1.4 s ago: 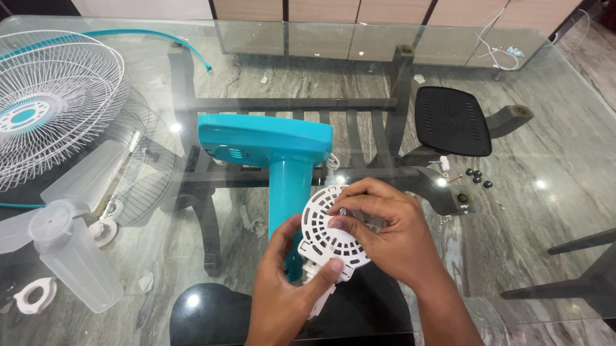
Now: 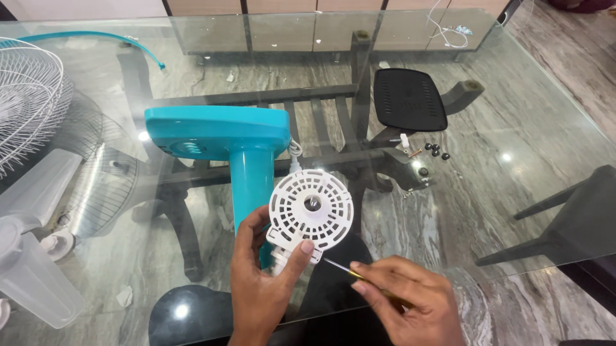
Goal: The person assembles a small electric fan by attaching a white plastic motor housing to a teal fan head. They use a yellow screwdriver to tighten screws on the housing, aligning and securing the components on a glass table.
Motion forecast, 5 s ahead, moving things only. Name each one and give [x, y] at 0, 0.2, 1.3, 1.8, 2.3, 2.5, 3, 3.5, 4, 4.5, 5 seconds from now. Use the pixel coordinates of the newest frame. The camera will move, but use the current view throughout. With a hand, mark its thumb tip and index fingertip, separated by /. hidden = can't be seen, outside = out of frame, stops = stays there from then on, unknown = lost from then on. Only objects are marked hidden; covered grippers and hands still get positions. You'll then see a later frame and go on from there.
white plastic motor housing: [311, 211] [313, 213] [316, 215] [318, 218] [316, 221] [317, 216] [317, 217] [327, 223] [324, 222] [316, 217] [318, 216]
yellow screwdriver: [377, 286] [363, 281] [364, 271] [356, 269] [358, 265] [359, 263] [361, 279] [359, 273] [357, 267] [364, 295] [365, 278]
left hand: [309, 244]/[273, 211] [312, 243]/[279, 211] [310, 242]/[287, 213] [317, 249]/[286, 213] [317, 253]/[288, 217] [313, 253]/[285, 213] [316, 255]/[288, 218] [329, 258]/[290, 217] [327, 256]/[289, 212] [318, 247]/[284, 210] [319, 246]/[286, 210]
right hand: [359, 289]/[354, 265] [350, 286]/[347, 264] [359, 286]/[349, 266] [358, 288]/[350, 273] [348, 278]/[357, 275] [359, 288]/[351, 265] [354, 287]/[351, 266] [348, 280]/[357, 277] [352, 279]/[347, 267] [356, 298]/[354, 283] [361, 285]/[362, 274]

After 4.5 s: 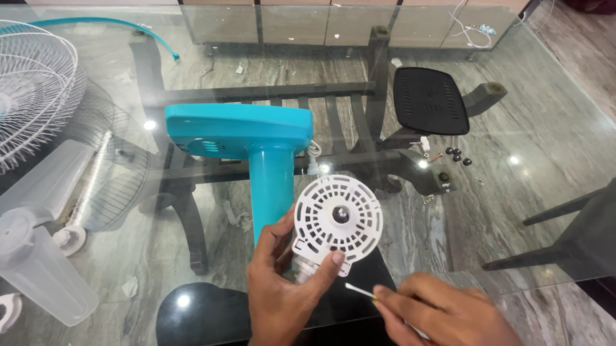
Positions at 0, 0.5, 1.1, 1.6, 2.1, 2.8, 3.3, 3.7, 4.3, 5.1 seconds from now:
white plastic motor housing: [337, 220] [339, 220] [339, 219] [335, 218] [337, 230] [338, 231] [337, 225] [338, 227] [336, 230] [337, 236]
yellow screwdriver: [387, 304] [388, 287] [381, 282] [384, 243] [385, 244] [409, 247] [409, 256] [406, 273] [392, 242] [372, 221]
left hand: [340, 253]/[303, 212] [341, 251]/[304, 212] [342, 250]/[305, 208] [339, 245]/[310, 216] [338, 249]/[313, 222] [327, 244]/[307, 213] [325, 239]/[306, 211] [327, 241]/[309, 215] [331, 247]/[312, 222] [337, 266]/[317, 222]
right hand: [378, 307]/[377, 291] [383, 293]/[385, 282] [379, 298]/[376, 277] [366, 261]/[368, 237] [376, 245]/[379, 220] [415, 249]/[413, 227] [410, 261]/[416, 238] [401, 285]/[411, 257] [380, 246]/[389, 228] [363, 222]/[364, 207]

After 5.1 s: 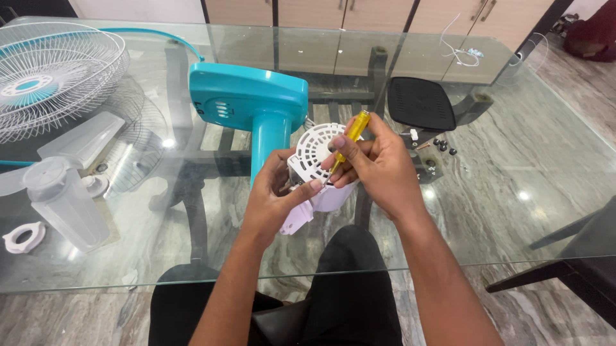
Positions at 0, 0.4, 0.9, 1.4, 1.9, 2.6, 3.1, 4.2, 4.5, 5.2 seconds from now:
white plastic motor housing: [321, 165] [322, 167] [322, 165] [326, 163] [328, 153] [329, 153] [328, 155] stops
teal fan base with stand: [257, 106] [257, 106] [257, 106] [257, 106] [257, 106] [253, 109] [232, 127] stops
yellow screwdriver: [347, 143] [344, 146] [350, 147] [384, 156] [406, 156] [398, 173] [394, 150] [399, 142] [400, 138] [393, 136]
left hand: [318, 186]/[305, 157] [318, 187]/[305, 159] [315, 184]/[303, 155] [320, 187]/[299, 157] [337, 167]/[298, 122] [343, 180]/[301, 124] [351, 179]/[296, 142] [347, 183]/[298, 144] stops
right hand: [339, 137]/[343, 136] [340, 140]/[354, 126] [350, 134]/[346, 140] [389, 145]/[376, 144] [401, 151]/[414, 139] [403, 152]/[385, 141] [376, 165]/[385, 146] [393, 144]/[408, 127] [388, 142]/[412, 128] [386, 139]/[399, 122]

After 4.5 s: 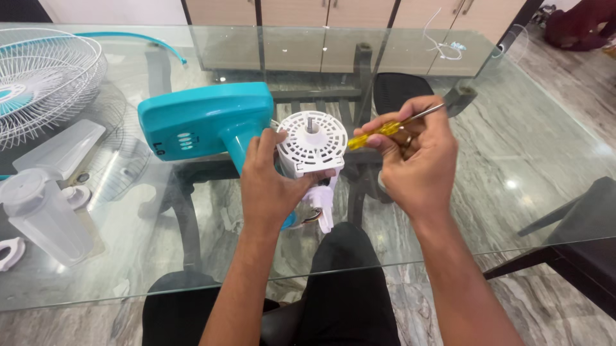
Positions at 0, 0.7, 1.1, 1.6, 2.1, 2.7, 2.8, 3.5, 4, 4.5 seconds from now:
white plastic motor housing: [313, 150] [314, 150] [313, 150] [314, 146] [319, 152] [316, 153] [317, 153] [321, 157] [318, 161] [317, 159]
yellow screwdriver: [389, 129] [381, 126] [379, 128] [364, 134] [383, 148] [354, 180] stops
left hand: [334, 174]/[284, 136] [333, 174]/[286, 135] [333, 174]/[286, 137] [332, 172]/[287, 133] [305, 170]/[289, 118] [319, 208]/[288, 178] [314, 205]/[288, 175] [303, 207]/[291, 182] [298, 208]/[284, 186] [300, 208]/[286, 187]
right hand: [377, 133]/[400, 118] [375, 131]/[388, 112] [379, 135]/[383, 112] [363, 138]/[369, 122] [373, 148]/[377, 134] [343, 179]/[346, 143] [338, 181]/[344, 143] [324, 196]/[341, 149] [322, 201]/[334, 150] [321, 201]/[335, 148]

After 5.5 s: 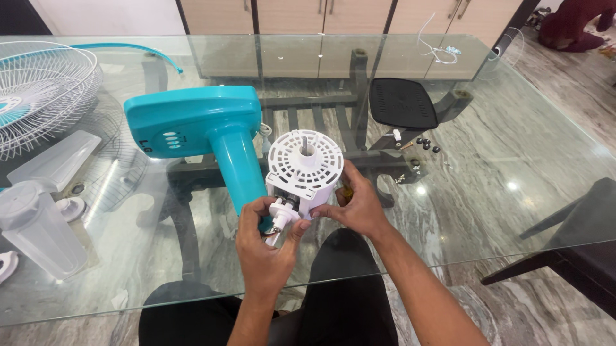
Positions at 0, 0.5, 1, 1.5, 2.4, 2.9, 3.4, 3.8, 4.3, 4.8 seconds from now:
white plastic motor housing: [304, 171] [307, 173] [316, 189] [314, 187] [308, 188] [279, 169] [243, 160] [241, 159] [237, 162] [236, 159]
teal fan base with stand: [212, 134] [212, 134] [212, 134] [212, 134] [218, 118] [200, 98] [191, 98] [185, 93] stops
yellow screwdriver: [345, 194] [349, 194] [356, 191] [363, 189] [357, 187] [322, 170] hidden hidden hidden hidden
left hand: [311, 220]/[274, 203] [314, 224]/[278, 206] [323, 235]/[292, 222] [307, 232]/[292, 214] [296, 231]/[268, 168] [269, 206]/[245, 149] [229, 192]/[210, 167] [229, 194]/[211, 168] [230, 207]/[202, 164] [230, 203]/[202, 166]
right hand: [310, 213]/[324, 160] [312, 215]/[325, 161] [320, 201]/[334, 161] [359, 187]/[345, 168] [328, 183]/[342, 170] [297, 164]/[308, 166] [259, 152]/[271, 155] [260, 152]/[277, 146] [266, 150]/[265, 171] [265, 151]/[267, 173]

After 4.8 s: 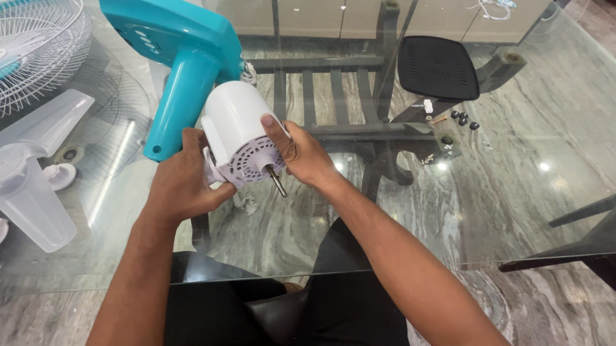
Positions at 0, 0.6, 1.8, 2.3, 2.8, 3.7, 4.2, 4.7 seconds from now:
white plastic motor housing: [242, 133] [243, 129] [263, 134] [257, 141] [271, 132] [269, 151] [264, 152] [265, 142]
teal fan base with stand: [183, 53] [183, 53] [182, 33] outside outside outside stops
yellow screwdriver: hidden hidden [277, 86] [269, 92] [286, 93] [318, 138] [315, 140] [340, 159]
left hand: [235, 181]/[205, 140] [246, 179]/[202, 130] [234, 124]/[215, 117] [265, 130]/[268, 105] [269, 130]/[267, 121] [272, 134]/[270, 124] [275, 129]/[271, 130] [271, 127]/[267, 130]
right hand: [272, 125]/[277, 149] [273, 121]/[274, 136] [269, 94]/[265, 89] [252, 96]/[245, 88] [250, 115]/[260, 98] [282, 154]/[286, 122] [282, 149]/[285, 123] [338, 131]/[327, 129]

